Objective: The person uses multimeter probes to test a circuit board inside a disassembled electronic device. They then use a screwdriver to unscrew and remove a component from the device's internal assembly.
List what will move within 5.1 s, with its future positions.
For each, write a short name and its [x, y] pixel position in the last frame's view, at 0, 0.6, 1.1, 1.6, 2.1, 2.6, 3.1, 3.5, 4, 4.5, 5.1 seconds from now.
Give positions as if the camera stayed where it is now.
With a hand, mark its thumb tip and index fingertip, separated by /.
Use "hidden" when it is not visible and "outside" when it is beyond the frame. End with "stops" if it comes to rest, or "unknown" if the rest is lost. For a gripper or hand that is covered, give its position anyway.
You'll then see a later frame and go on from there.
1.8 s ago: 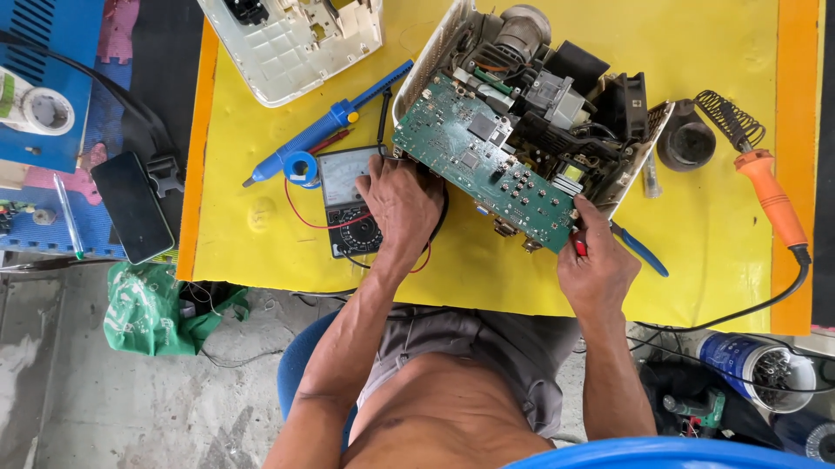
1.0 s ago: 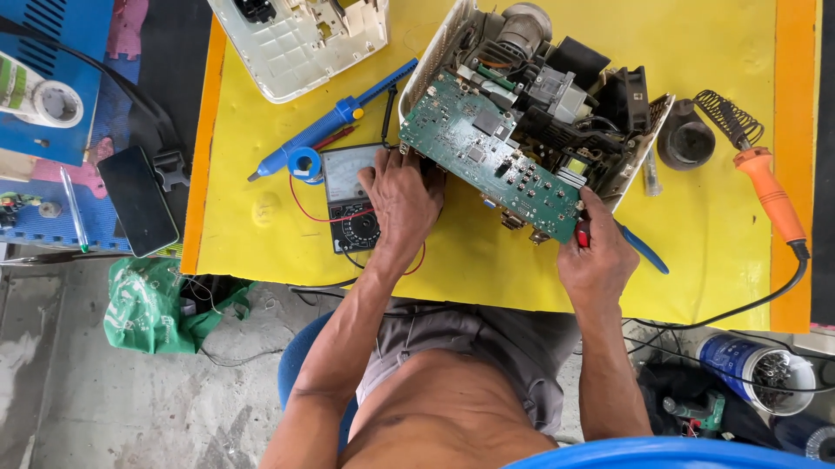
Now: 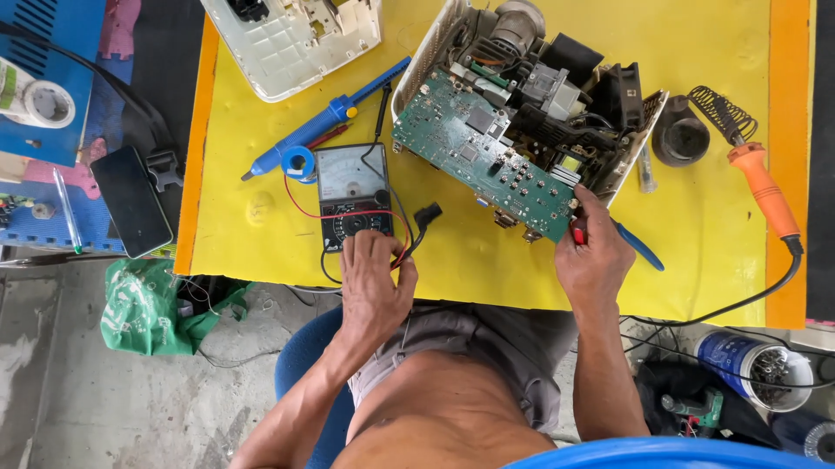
opened projector with green circuit board: [526, 117] [529, 118] [526, 121] [523, 121] [522, 121] [520, 118] [500, 127] [501, 130] [508, 123] [512, 121] [501, 123]
red-handled screwdriver: [578, 232] [580, 232] [576, 234] [574, 238] [672, 220] [632, 201] [618, 237] [614, 231] [559, 270] [622, 233] [593, 209]
black power cord with plug: [407, 250] [265, 259] [50, 79] [162, 221] stops
left hand: [408, 262]/[399, 256] [291, 244]/[297, 224] [58, 69]/[67, 57] [180, 91]/[112, 42] [368, 106]/[360, 90] [414, 82]/[406, 88] [375, 37]/[373, 82] [401, 33]/[403, 45] [427, 20]/[407, 32] [403, 187]/[409, 182] [437, 209]/[411, 191]
right hand: [572, 214]/[577, 195] [575, 215]/[580, 197] [575, 226]/[578, 193] [570, 234]/[577, 193] [658, 183]/[661, 166] [607, 154]/[607, 187] [610, 192]/[624, 193] [599, 193]/[611, 186] [534, 244]/[554, 235] [624, 159]/[611, 171] [584, 164]/[585, 166]

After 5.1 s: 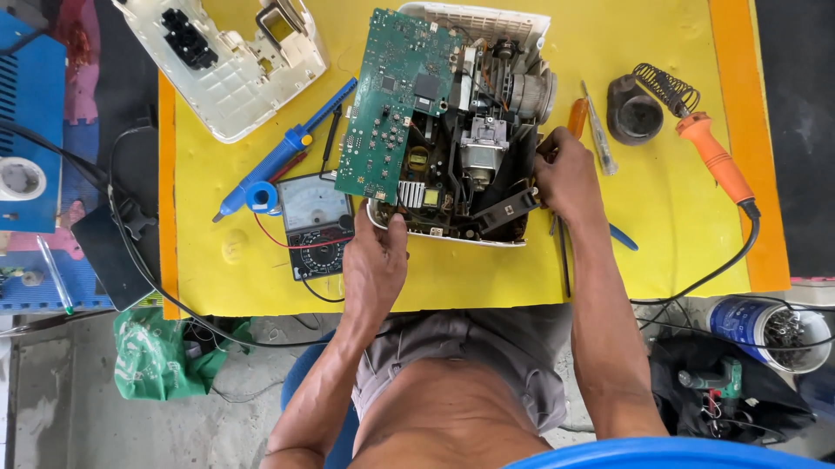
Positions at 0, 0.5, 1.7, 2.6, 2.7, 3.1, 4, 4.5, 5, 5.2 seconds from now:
red-handled screwdriver: [558, 195] [525, 228] [533, 140] [528, 98] [526, 97] [517, 107] [493, 66] [468, 65] [478, 48] [477, 66]
left hand: [396, 220]/[372, 206] [343, 190]/[336, 173] [451, 191]/[424, 169] stops
right hand: [541, 153]/[544, 154] [519, 200]/[523, 200] [509, 132]/[498, 125] [610, 33]/[578, 54] [608, 29]/[584, 56] [594, 51]/[574, 73] outside/[509, 30] outside/[484, 36] outside/[492, 14] outside/[499, 37]

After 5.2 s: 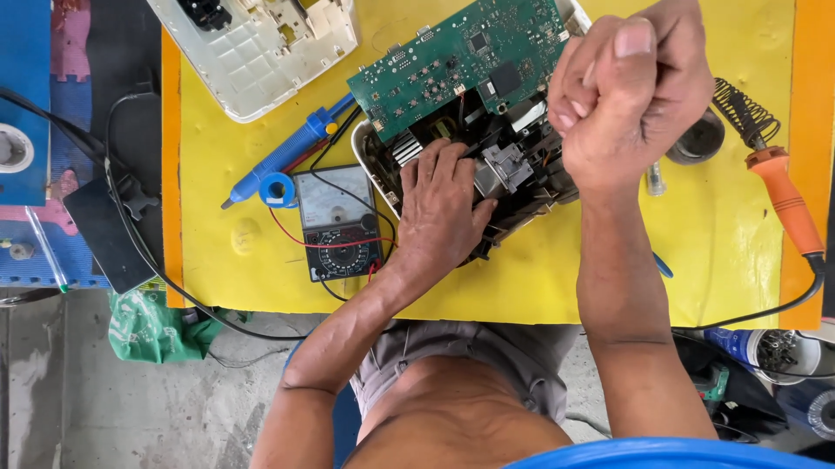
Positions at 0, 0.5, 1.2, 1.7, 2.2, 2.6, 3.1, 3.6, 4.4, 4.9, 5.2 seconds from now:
red-handled screwdriver: [591, 104] [593, 118] [611, 119] [603, 113] [625, 130] [708, 218] [682, 228] [647, 227] [667, 216] [699, 260] [594, 268]
left hand: [490, 204]/[469, 170] [553, 147]/[563, 135] [543, 151]/[565, 133] [537, 151]/[559, 137] [534, 159]/[543, 128] [467, 212]/[452, 177] [481, 205]/[458, 175] [481, 203]/[460, 175] [478, 208]/[457, 175] [469, 198]/[461, 164] [423, 197]/[423, 182]
right hand: [628, 29]/[623, 69] [638, 32]/[607, 74] [635, 47]/[600, 108] [640, 76]/[608, 120] [678, 60]/[622, 110] outside/[735, 221] [819, 231]/[714, 223] [748, 218]/[670, 232] [770, 215]/[700, 223] [820, 306]/[741, 288] [549, 237]/[550, 225]

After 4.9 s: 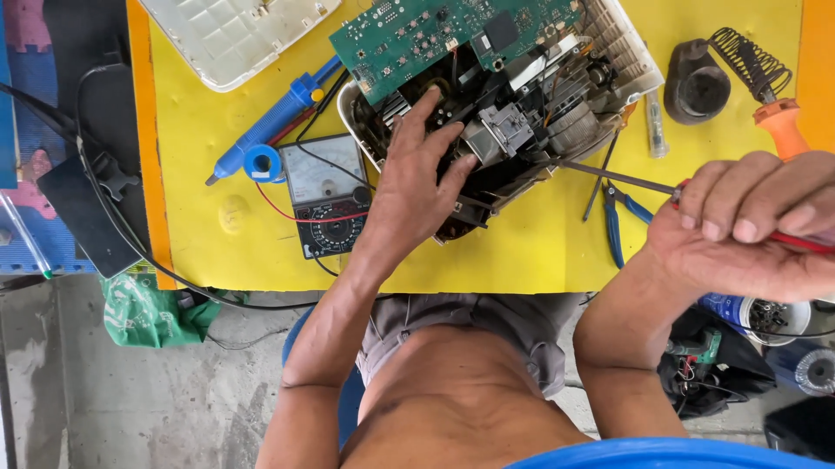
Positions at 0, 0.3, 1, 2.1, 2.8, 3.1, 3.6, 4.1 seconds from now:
red-handled screwdriver: [718, 212] [607, 225] [586, 170] [546, 157] [678, 188] [721, 185] [636, 137] [589, 105]
left hand: [472, 160]/[462, 124] [423, 159]/[422, 142] [449, 172]/[439, 149] [438, 157]/[437, 139] [427, 153]/[433, 140] [456, 175]/[459, 172] [451, 168]/[458, 166] [450, 166]/[452, 170]
right hand: outside/[762, 240] [558, 195]/[560, 183] [547, 143]/[543, 139] [510, 155]/[512, 147] [784, 194]/[731, 104] outside/[815, 207] [731, 109]/[666, 116] [659, 46]/[618, 70]

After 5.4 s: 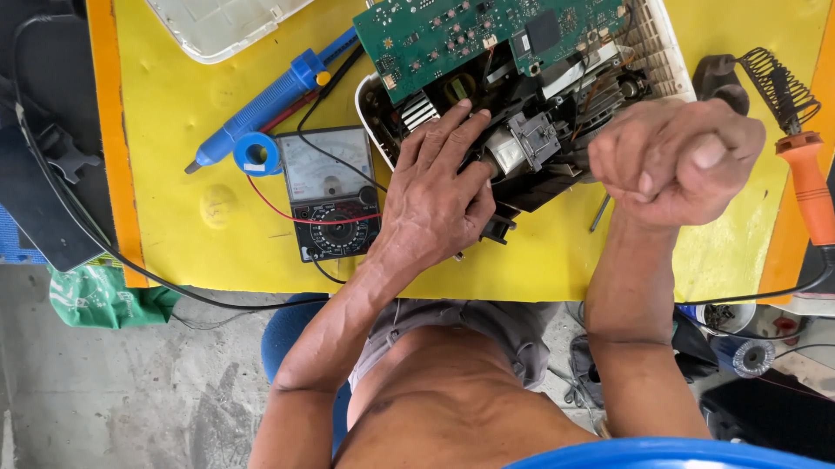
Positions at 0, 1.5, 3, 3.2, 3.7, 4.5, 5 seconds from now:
red-handled screwdriver: [633, 159] [642, 151] [629, 161] [638, 165] [647, 133] [625, 146] [622, 151]
left hand: [482, 174]/[480, 180] [592, 145]/[587, 144] [596, 143]/[560, 153] [598, 156]/[581, 138] [601, 157]/[575, 145] [590, 152]/[557, 155] [571, 158]/[575, 136]
right hand: [704, 157]/[646, 185] [735, 86]/[679, 145] [787, 157]/[692, 91] [778, 150]/[692, 119] [596, 130]/[632, 110] [590, 153]/[617, 125] [581, 152]/[589, 140]

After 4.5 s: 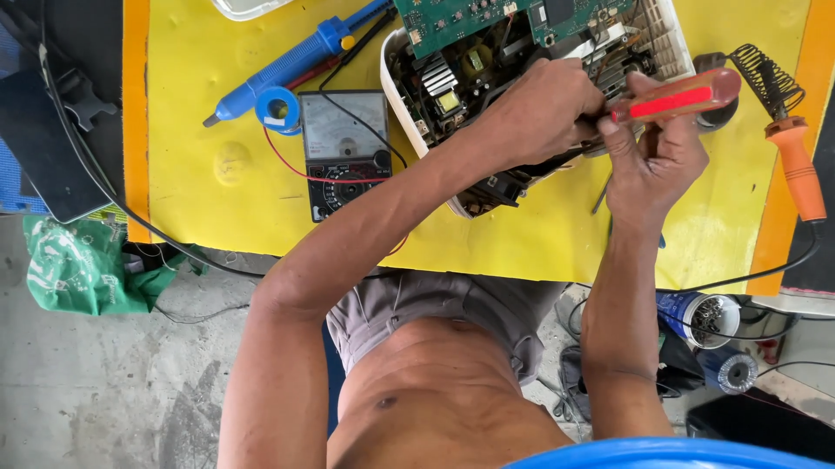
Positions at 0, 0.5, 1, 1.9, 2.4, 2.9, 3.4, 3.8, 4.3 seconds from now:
red-handled screwdriver: [639, 108] [637, 112] [620, 113] [616, 141] [611, 147] [636, 124] [623, 123] [633, 118] [749, 126]
left hand: [601, 125]/[569, 129] [585, 127]/[589, 105] [571, 110]/[569, 99] [560, 109]/[558, 111] [557, 108]/[557, 112] [558, 107]/[560, 107] [556, 108]/[558, 106] [556, 107]/[558, 109] [544, 125]/[545, 99]
right hand: [606, 114]/[632, 89] [598, 114]/[605, 104] [587, 121]/[594, 113] [579, 138]/[584, 132] [580, 144]/[581, 132] [602, 123]/[608, 122] [594, 123]/[600, 119] [601, 119]/[608, 116] [725, 122]/[715, 115]

